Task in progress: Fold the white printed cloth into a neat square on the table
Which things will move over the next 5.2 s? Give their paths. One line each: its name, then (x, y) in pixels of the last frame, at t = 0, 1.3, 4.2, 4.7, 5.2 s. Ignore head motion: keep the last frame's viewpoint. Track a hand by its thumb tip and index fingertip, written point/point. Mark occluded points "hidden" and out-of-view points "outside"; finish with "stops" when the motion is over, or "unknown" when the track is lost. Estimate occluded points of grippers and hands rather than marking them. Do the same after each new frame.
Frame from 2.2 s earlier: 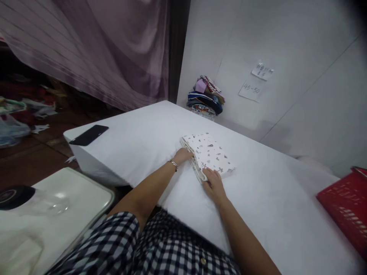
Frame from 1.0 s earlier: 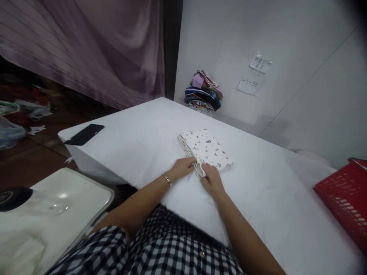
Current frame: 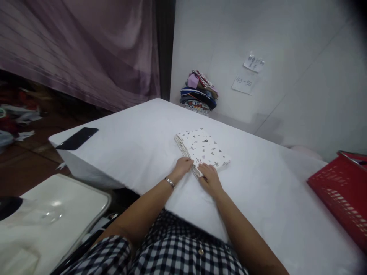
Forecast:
white printed cloth: (202, 150) (203, 151) (221, 173) (222, 174) (228, 165)
left hand: (193, 162)/(192, 166) (200, 169)/(199, 174) (191, 152)/(189, 156) (202, 154)/(198, 153) (207, 151)/(202, 151)
right hand: (202, 177)/(196, 168) (228, 163)/(226, 156) (255, 182)/(256, 185) (243, 176)/(242, 181) (248, 159)/(251, 160)

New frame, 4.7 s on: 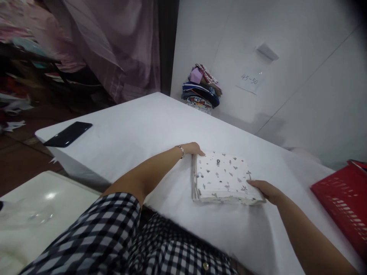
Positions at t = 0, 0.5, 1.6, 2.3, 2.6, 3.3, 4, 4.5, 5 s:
white printed cloth: (225, 178) (232, 167) (232, 167) (233, 166) (232, 167) (232, 166) (233, 165) (232, 165) (230, 165)
left hand: (205, 156)/(201, 154) (210, 153)/(205, 152) (218, 184)/(218, 183) (212, 169)/(214, 170) (213, 168)/(212, 170) (206, 155)/(206, 155) (203, 154)/(204, 155) (203, 154)/(203, 155) (200, 152)/(201, 153)
right hand: (247, 181)/(246, 186) (252, 163)/(255, 163) (224, 181)/(221, 176) (224, 180)/(220, 178) (220, 182)/(219, 177) (227, 179)/(224, 174) (222, 182)/(220, 176) (221, 181)/(220, 176) (218, 184)/(215, 177)

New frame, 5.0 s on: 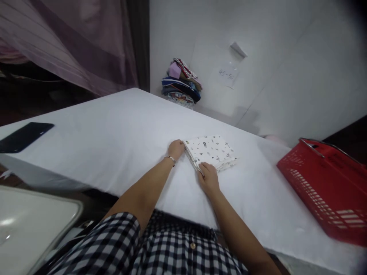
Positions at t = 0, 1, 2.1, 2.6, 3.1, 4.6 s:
left hand: (183, 145)/(184, 147) (200, 161)/(202, 156) (205, 180)/(210, 174) (181, 148)/(183, 142) (182, 144)/(185, 141) (190, 148)/(194, 145)
right hand: (200, 172)/(197, 166) (228, 160)/(222, 154) (230, 156)/(228, 156) (209, 148)/(209, 144) (193, 155)/(194, 148) (192, 155)/(193, 148)

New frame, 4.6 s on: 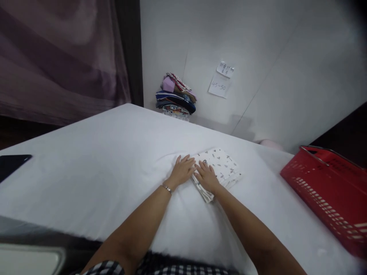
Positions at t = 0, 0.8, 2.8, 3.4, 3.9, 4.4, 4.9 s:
white printed cloth: (214, 171) (211, 174) (194, 169) stops
left hand: (192, 166)/(196, 162) (191, 168)/(195, 167) (178, 149)/(173, 143) (218, 189)/(220, 182) (222, 188)/(226, 181) (222, 187)/(224, 182) (217, 189)/(221, 182)
right hand: (195, 174)/(195, 165) (202, 156)/(204, 150) (221, 179)/(221, 180) (231, 180)/(226, 180) (227, 189)/(227, 179) (228, 190)/(228, 181) (227, 184)/(227, 180)

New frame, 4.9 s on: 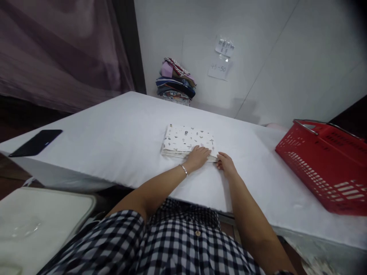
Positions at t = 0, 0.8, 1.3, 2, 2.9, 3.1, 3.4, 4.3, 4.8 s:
left hand: (207, 158)/(211, 153) (176, 154)/(178, 149) (194, 152)/(194, 154) (195, 153)/(194, 155) (195, 155)/(194, 154) (194, 155)/(194, 155) (193, 155)/(193, 155) (163, 153)/(163, 153) (165, 156)/(164, 157)
right hand: (217, 155)/(217, 153) (219, 155)/(220, 151) (212, 155)/(209, 154) (213, 156)/(209, 154) (212, 156)/(209, 156) (212, 157)/(209, 156) (211, 158)/(209, 156) (173, 155)/(171, 153) (169, 148)/(168, 151)

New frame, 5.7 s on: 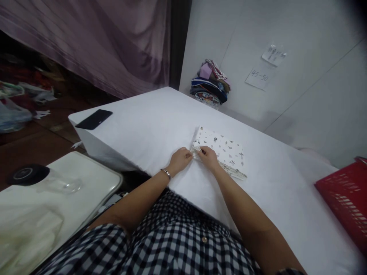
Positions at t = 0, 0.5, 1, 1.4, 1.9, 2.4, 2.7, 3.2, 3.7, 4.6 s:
left hand: (192, 157)/(192, 158) (191, 156)/(195, 153) (193, 153)/(194, 154) (193, 153)/(192, 154) (196, 156)/(193, 158) (190, 154)/(190, 156) (190, 153)/(189, 156) (189, 149)/(189, 154) (191, 154)/(191, 156) (190, 154)/(190, 156)

